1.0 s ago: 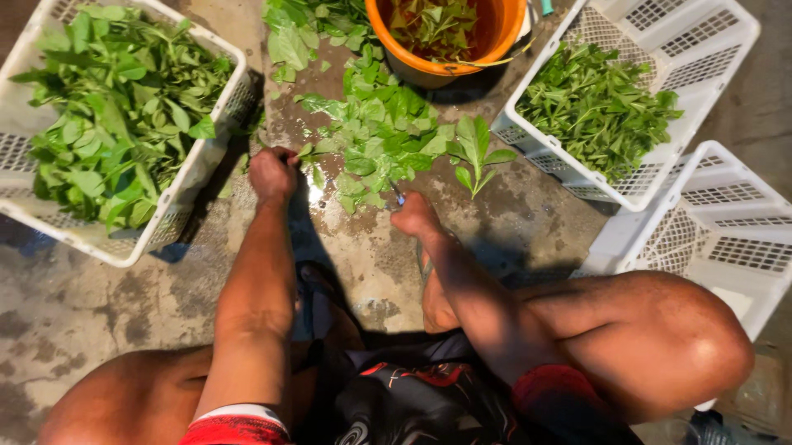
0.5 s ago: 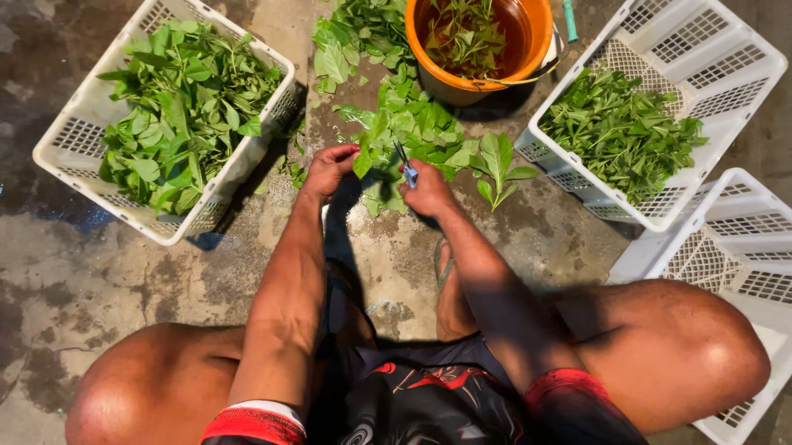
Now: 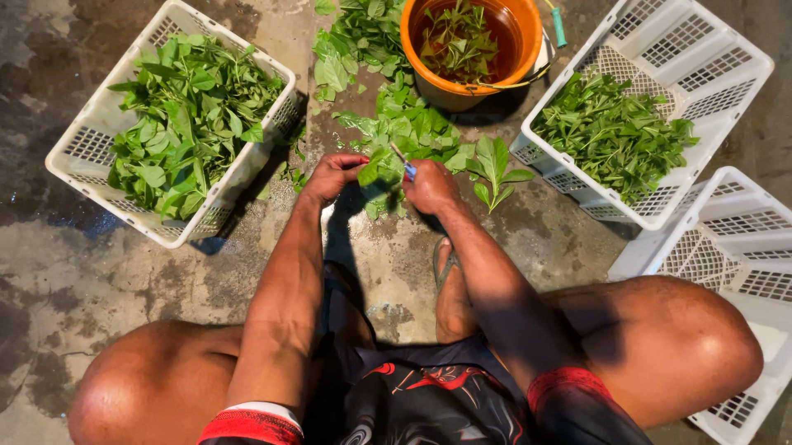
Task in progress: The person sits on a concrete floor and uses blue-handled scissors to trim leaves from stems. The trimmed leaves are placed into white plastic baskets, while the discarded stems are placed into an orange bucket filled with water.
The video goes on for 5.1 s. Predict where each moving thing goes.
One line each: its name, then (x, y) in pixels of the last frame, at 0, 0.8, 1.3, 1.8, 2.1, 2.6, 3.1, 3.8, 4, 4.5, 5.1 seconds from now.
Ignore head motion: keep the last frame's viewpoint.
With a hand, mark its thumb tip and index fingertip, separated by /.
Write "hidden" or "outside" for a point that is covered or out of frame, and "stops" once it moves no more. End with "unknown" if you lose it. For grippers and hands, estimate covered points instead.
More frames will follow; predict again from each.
blue-handled scissors: (406, 166) (403, 167) (413, 159) (478, 106) (465, 187) (487, 200) (468, 171) (399, 106) (402, 106) (413, 102) (424, 111)
large-leafed green sprig: (494, 173) (494, 173) (494, 173) (494, 173) (494, 173) (512, 180) (483, 147) (360, 108) (372, 107) (371, 100) (370, 96)
small green stem cutting: (372, 169) (382, 177) (392, 187) hidden hidden hidden hidden hidden hidden hidden hidden
left hand: (365, 169)/(369, 162) (364, 177)/(370, 174) (371, 190)/(377, 189) (351, 190)/(351, 185) (343, 189)/(341, 189) (354, 183)/(351, 184) (368, 182)/(366, 183) (333, 142)/(355, 142) (350, 126)/(363, 110) (370, 129)/(368, 105) (382, 137)/(365, 114)
right hand: (401, 188)/(408, 178) (406, 188)/(406, 175) (395, 173)/(397, 173) (458, 109)/(459, 106) (461, 201)/(470, 179) (478, 217)/(505, 205) (463, 187)/(481, 173) (372, 129)/(366, 100) (378, 129)/(371, 100) (387, 121)/(390, 90) (398, 125)/(405, 97)

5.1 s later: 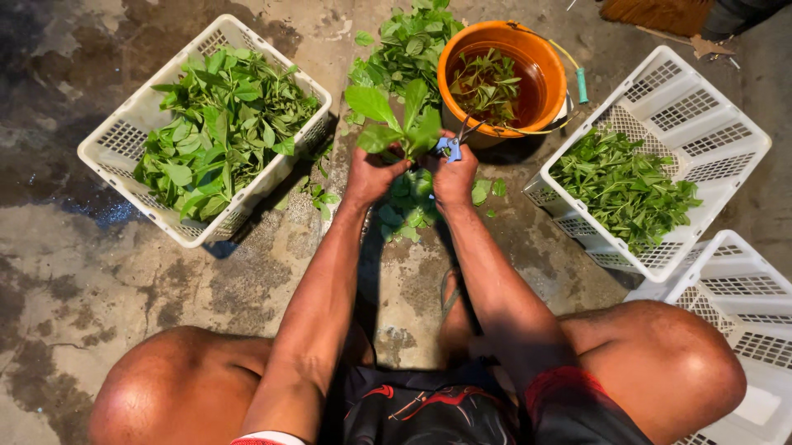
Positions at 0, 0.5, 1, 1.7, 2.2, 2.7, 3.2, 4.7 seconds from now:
blue-handled scissors: (452, 146) (425, 187) (414, 187) (416, 187) (428, 175) (439, 176) stops
large-leafed green sprig: (401, 126) (398, 133) (404, 142) (400, 155) (397, 141) (399, 151) (401, 185) (406, 172)
left hand: (410, 165)/(397, 142) (390, 148)/(383, 140) (379, 155)/(374, 152) (376, 156)/(373, 152) (391, 171)/(387, 158) (388, 173)/(389, 163) (392, 197)/(394, 185) (409, 172)/(404, 151)
right hand: (425, 156)/(435, 131) (416, 196)/(416, 191) (406, 203)/(414, 193) (405, 204)/(423, 179) (427, 207)/(433, 180) (443, 205)/(443, 187) (450, 207)/(440, 185) (425, 194)/(426, 190)

